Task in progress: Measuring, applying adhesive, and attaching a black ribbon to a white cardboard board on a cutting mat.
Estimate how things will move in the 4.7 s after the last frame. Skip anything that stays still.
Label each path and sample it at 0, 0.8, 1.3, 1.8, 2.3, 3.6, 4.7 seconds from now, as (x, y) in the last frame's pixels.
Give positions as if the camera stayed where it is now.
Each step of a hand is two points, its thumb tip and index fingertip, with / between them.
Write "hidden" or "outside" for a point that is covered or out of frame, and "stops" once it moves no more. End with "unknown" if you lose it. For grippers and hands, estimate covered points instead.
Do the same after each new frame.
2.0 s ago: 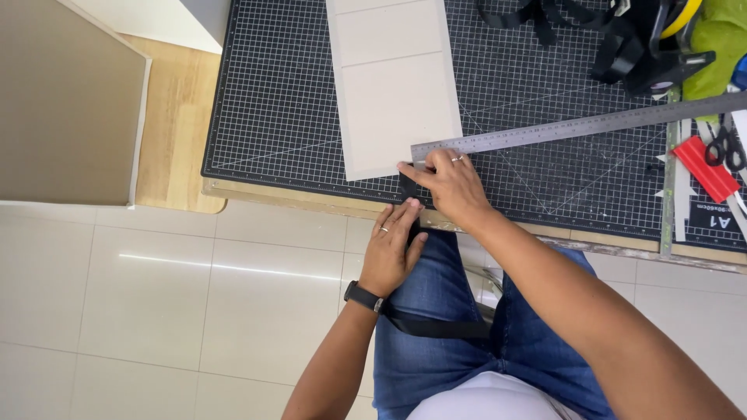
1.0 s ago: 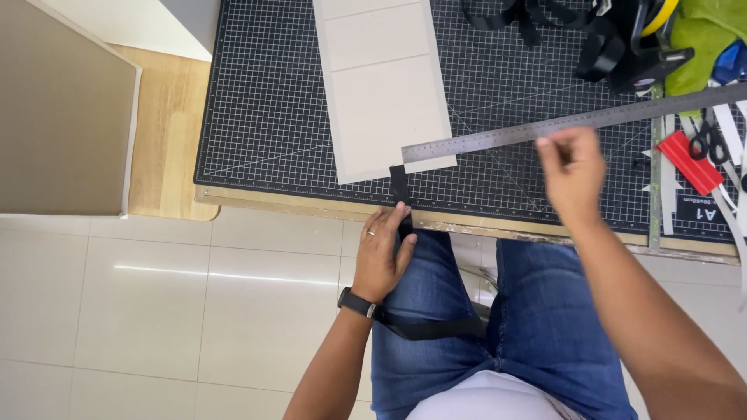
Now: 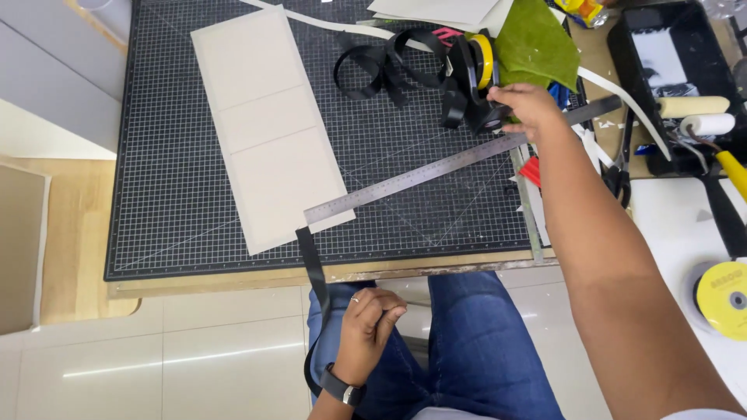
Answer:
long steel ruler: (469, 157) (469, 157) (469, 157) (474, 156) (470, 141) stops
black ribbon strip: (320, 329) (320, 329) (320, 329) (313, 344) (302, 348) (285, 367) (305, 357)
left hand: (401, 308)/(403, 309) (406, 301)/(408, 301) (410, 302)/(411, 305) (333, 271)/(320, 248) (283, 243)/(269, 222) (283, 248)/(256, 217) (293, 231)/(249, 201)
right hand: (489, 90)/(489, 96) (505, 114)/(510, 118) (501, 117)/(503, 119) (456, 174)/(453, 150) (380, 192)/(371, 171) (300, 252)/(301, 237) (309, 225)/(310, 223)

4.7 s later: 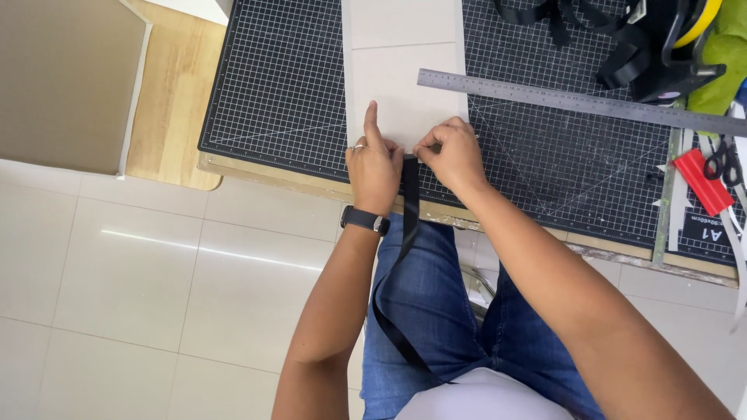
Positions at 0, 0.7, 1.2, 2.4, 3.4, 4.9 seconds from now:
long steel ruler: (619, 108) (619, 108) (619, 108) (619, 108) (617, 110) (553, 137)
left hand: (399, 152)/(369, 105) (399, 154)/(370, 104) (407, 156)/(345, 107) (397, 153)/(339, 105) (420, 168)/(354, 112) (350, 179)/(307, 151)
right hand: (420, 150)/(422, 149) (417, 151)/(431, 144) (419, 149)/(436, 130) (412, 153)/(433, 127) (561, 111)/(572, 93) (493, 141)/(485, 128)

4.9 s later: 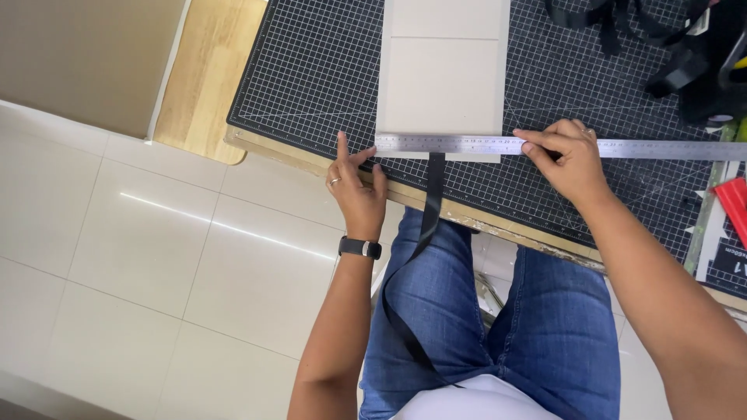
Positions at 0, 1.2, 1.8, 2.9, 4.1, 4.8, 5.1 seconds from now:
white cardboard board: (446, 18) (446, 18) (446, 18) (400, 108) (464, 112) (454, 68) (451, 45)
long steel ruler: (589, 148) (597, 145) (664, 173) (740, 183) (740, 183) (721, 159) (703, 176)
black ribbon strip: (397, 272) (397, 272) (397, 272) (425, 356) outside outside outside
left hand: (375, 168)/(337, 136) (375, 166)/(336, 135) (390, 174)/(353, 133) (302, 234)/(179, 144) (403, 223)/(350, 164) (399, 155)/(357, 115) (396, 128)/(345, 86)
right hand: (525, 146)/(520, 131) (529, 141)/(526, 126) (635, 125)/(646, 105) (444, 113)/outside (529, 28)/(529, 30) (630, 144)/(658, 136) (640, 171)/(662, 162)

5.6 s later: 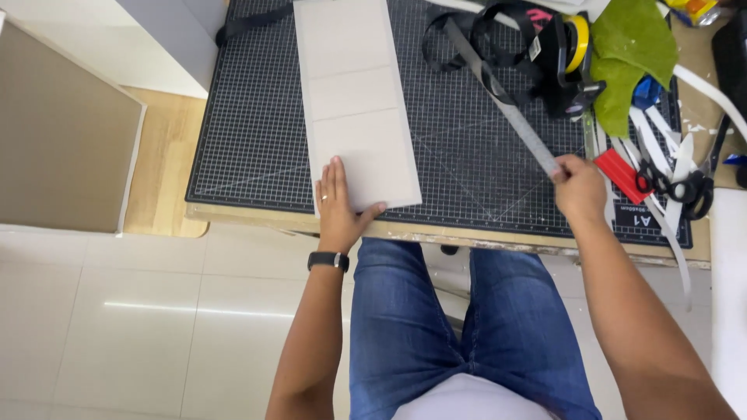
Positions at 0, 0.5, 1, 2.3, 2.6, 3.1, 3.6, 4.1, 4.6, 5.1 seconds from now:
long steel ruler: (556, 170) (559, 179) (557, 155) (529, 153) (527, 149) (524, 152) (523, 156) (524, 160) stops
black ribbon strip: hidden (476, 82) (462, 94) stops
left hand: (385, 208)/(336, 158) (380, 202)/(327, 157) (370, 198)/(329, 162) (372, 195)/(368, 173) (374, 197)/(369, 173) (375, 197)/(364, 170) stops
right hand: (553, 172)/(555, 164) (565, 185)/(573, 180) (552, 154)/(561, 159) (531, 166)/(545, 152) (521, 175)/(528, 147) (528, 167)/(527, 154) (523, 171)/(530, 155) stops

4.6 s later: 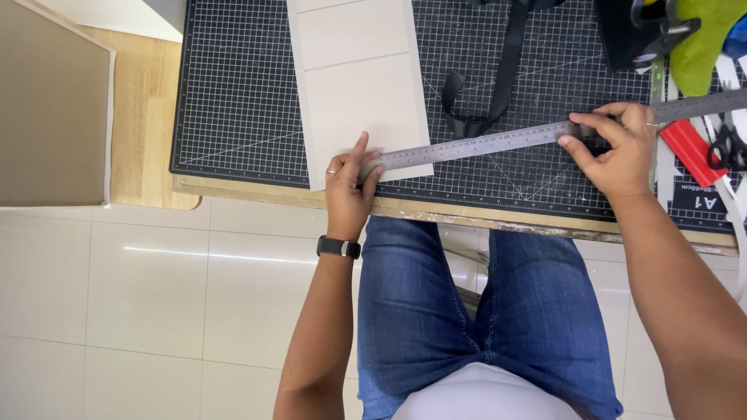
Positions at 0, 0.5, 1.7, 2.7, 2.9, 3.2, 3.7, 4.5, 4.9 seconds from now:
long steel ruler: (574, 128) (575, 128) (575, 128) (575, 129) (575, 129) (581, 126) (597, 123) stops
black ribbon strip: (511, 52) (511, 52) (511, 52) (511, 52) (511, 52) (511, 52) (535, 49) hidden outside
left hand: (381, 168)/(366, 135) (381, 167)/(365, 135) (381, 167)/(365, 134) (379, 166)/(365, 136) (370, 165)/(364, 135) (366, 163)/(360, 132) (415, 178)/(419, 166) (621, 265)/(632, 230) (645, 283)/(664, 271)
right hand: (561, 137)/(575, 118) (560, 137)/(575, 118) (560, 137)/(575, 117) (559, 137)/(574, 117) (559, 138)/(574, 118) (573, 127)/(586, 104) (466, 114)/(470, 110) (583, 352)/(581, 334) outside

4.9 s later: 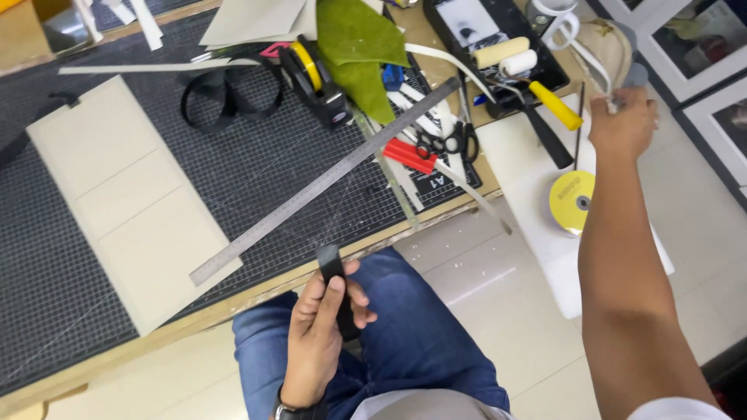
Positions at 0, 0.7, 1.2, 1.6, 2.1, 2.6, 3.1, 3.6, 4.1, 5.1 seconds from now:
black ribbon strip: (343, 315) (372, 277) (371, 272) (353, 269) (353, 271) (340, 280) (329, 295) (328, 301) (329, 306) (332, 307)
thin long-handled glue brush: (579, 126) (610, 89) outside outside (498, 4) (440, 171) (379, 212) (364, 222) (366, 237) (414, 230)
left hand: (336, 281)/(358, 263) (377, 241)/(389, 225) (373, 234)/(383, 217) (348, 234)/(361, 217) (353, 240)/(355, 215) (330, 257)/(325, 224) (315, 280)/(305, 242) (314, 283)/(308, 249) (312, 284)/(311, 250) (324, 288)/(328, 259)
right hand: (599, 96)/(617, 95) (628, 84)/(634, 73) outside (474, 2)/(471, 8) (494, 7)/(493, 14) (421, 180)/(404, 192) (359, 210)/(345, 222) (346, 220)/(332, 229) (349, 237)/(335, 246) (400, 229)/(381, 237)

